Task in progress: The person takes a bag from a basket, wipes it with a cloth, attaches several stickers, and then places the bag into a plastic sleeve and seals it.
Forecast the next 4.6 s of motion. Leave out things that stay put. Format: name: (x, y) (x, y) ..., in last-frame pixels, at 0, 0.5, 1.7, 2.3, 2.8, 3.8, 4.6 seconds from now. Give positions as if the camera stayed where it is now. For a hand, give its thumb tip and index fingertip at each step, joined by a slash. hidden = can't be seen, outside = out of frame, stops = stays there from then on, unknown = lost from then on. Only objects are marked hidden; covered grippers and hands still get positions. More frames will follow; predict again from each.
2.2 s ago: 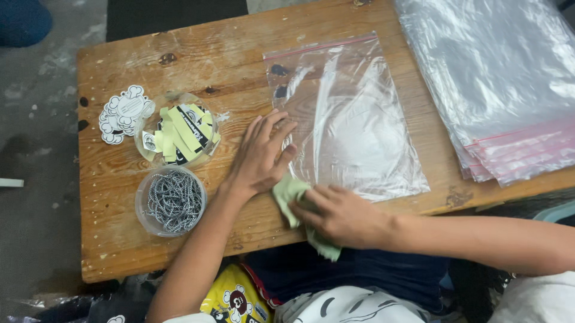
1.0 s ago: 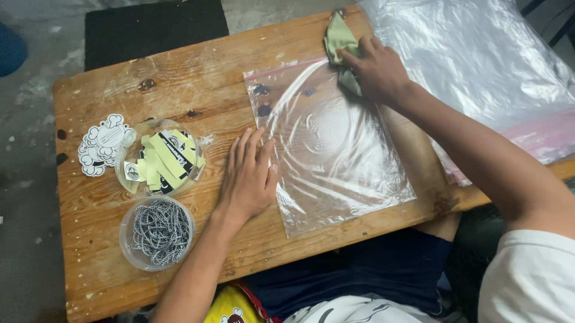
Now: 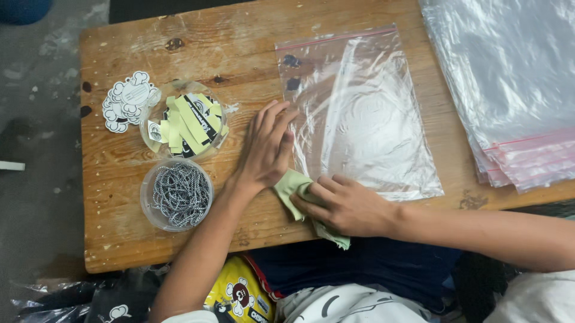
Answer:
green cloth: (305, 205) (306, 32) (528, 53) stops
clear plastic zip sleeve: (358, 117) (358, 117) (410, 103) (334, 110) (330, 100) stops
left hand: (290, 134)/(299, 113) (303, 144)/(305, 118) (333, 127)/(340, 132) (336, 162)/(331, 159) (336, 171)/(329, 171) (408, 214)/(389, 191) (522, 252)/(521, 233)
right hand: (311, 213)/(295, 201) (314, 48)/(303, 31) (480, 153)/(473, 80) (392, 100)/(393, 106) (361, 177)/(366, 147) (514, 213)/(515, 185) outside

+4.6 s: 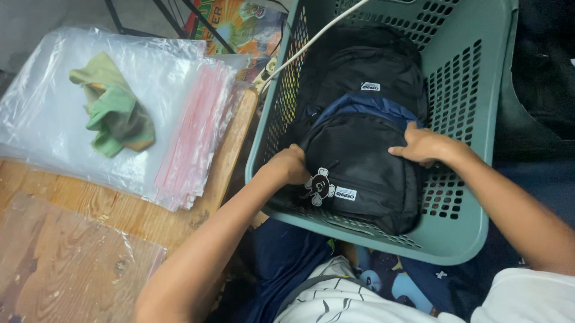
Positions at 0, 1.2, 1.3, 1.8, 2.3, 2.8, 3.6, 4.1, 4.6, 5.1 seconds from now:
clear plastic zip sleeve: (72, 265) (72, 265) (72, 265) (72, 265) (72, 265) (74, 267) (66, 264) (57, 266) (35, 279) (58, 262)
black pouch with skull tag: (361, 170) (181, 242) (165, 253) (139, 276) (136, 295) (164, 266) (200, 261) (201, 283) (166, 277) (165, 275)
left hand: (300, 174)/(294, 159) (47, 289)/(55, 271) (59, 299)/(52, 287) (69, 303)/(77, 295) outside/(59, 311) outside/(120, 317) (109, 321)/outside outside (47, 321)/(55, 319) outside
right hand: (388, 148)/(413, 126) (187, 221)/(167, 199) (144, 243)/(128, 225) (98, 299)/(45, 289) outside/(97, 295) (111, 286)/(101, 272) (154, 275)/(142, 266) (171, 291)/(162, 287) (97, 313)/(101, 277) (130, 250)/(113, 224)

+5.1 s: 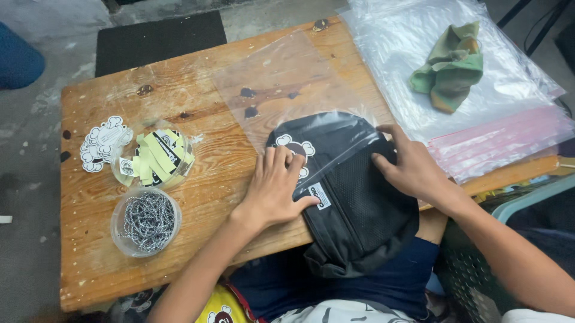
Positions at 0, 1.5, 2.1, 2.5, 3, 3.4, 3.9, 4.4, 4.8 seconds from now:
clear plastic zip sleeve: (295, 106) (302, 105) (308, 106) (310, 106) (310, 119) (307, 125) stops
black pouch with skull tag: (346, 190) (312, 147) (313, 128) (312, 122) (310, 119) stops
black logo strip sticker: hidden hidden hidden hidden hidden hidden hidden (119, 155) (204, 152)
left hand: (317, 202)/(299, 165) (303, 217)/(288, 178) (306, 194)/(280, 184) (309, 197)/(287, 184) (291, 207)/(300, 195) (222, 211)/(214, 213) (126, 177)/(135, 172) (102, 170)/(99, 159) (195, 158)/(195, 158)
right hand: (377, 156)/(383, 129) (366, 199)/(363, 149) (371, 177)/(369, 154) (378, 167)/(371, 151) (390, 176)/(381, 166) (287, 185)/(289, 176) (169, 144)/(162, 135) (143, 139)/(140, 141) (222, 150)/(217, 148)

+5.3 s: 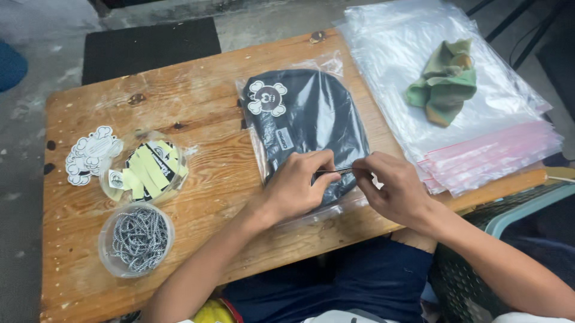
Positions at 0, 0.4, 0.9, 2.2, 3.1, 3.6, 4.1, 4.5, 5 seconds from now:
black logo strip sticker: (338, 170) (334, 179) (337, 180) hidden (307, 120) (313, 123) stops
left hand: (337, 177)/(330, 175) (335, 183)/(327, 186) (326, 177)/(325, 181) (311, 205)/(308, 205) (315, 208)/(312, 205) (310, 214)/(311, 196) (315, 212)/(310, 201) (325, 211)/(312, 201) (327, 210)/(314, 204)
right hand: (359, 173)/(349, 171) (352, 175)/(349, 173) (362, 184)/(358, 189) (313, 213)/(326, 163) (297, 172)/(305, 125) (400, 193)/(397, 187) (396, 185)/(406, 190) (392, 195)/(399, 198) (390, 193)/(397, 199)

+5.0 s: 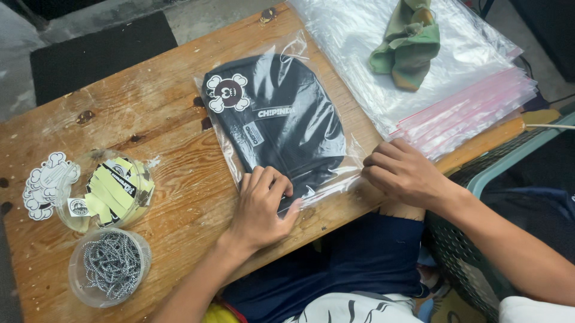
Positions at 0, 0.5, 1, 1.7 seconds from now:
right hand: (361, 173)/(370, 177) (356, 176)/(366, 180) (349, 180)/(360, 181) (348, 185)/(355, 183)

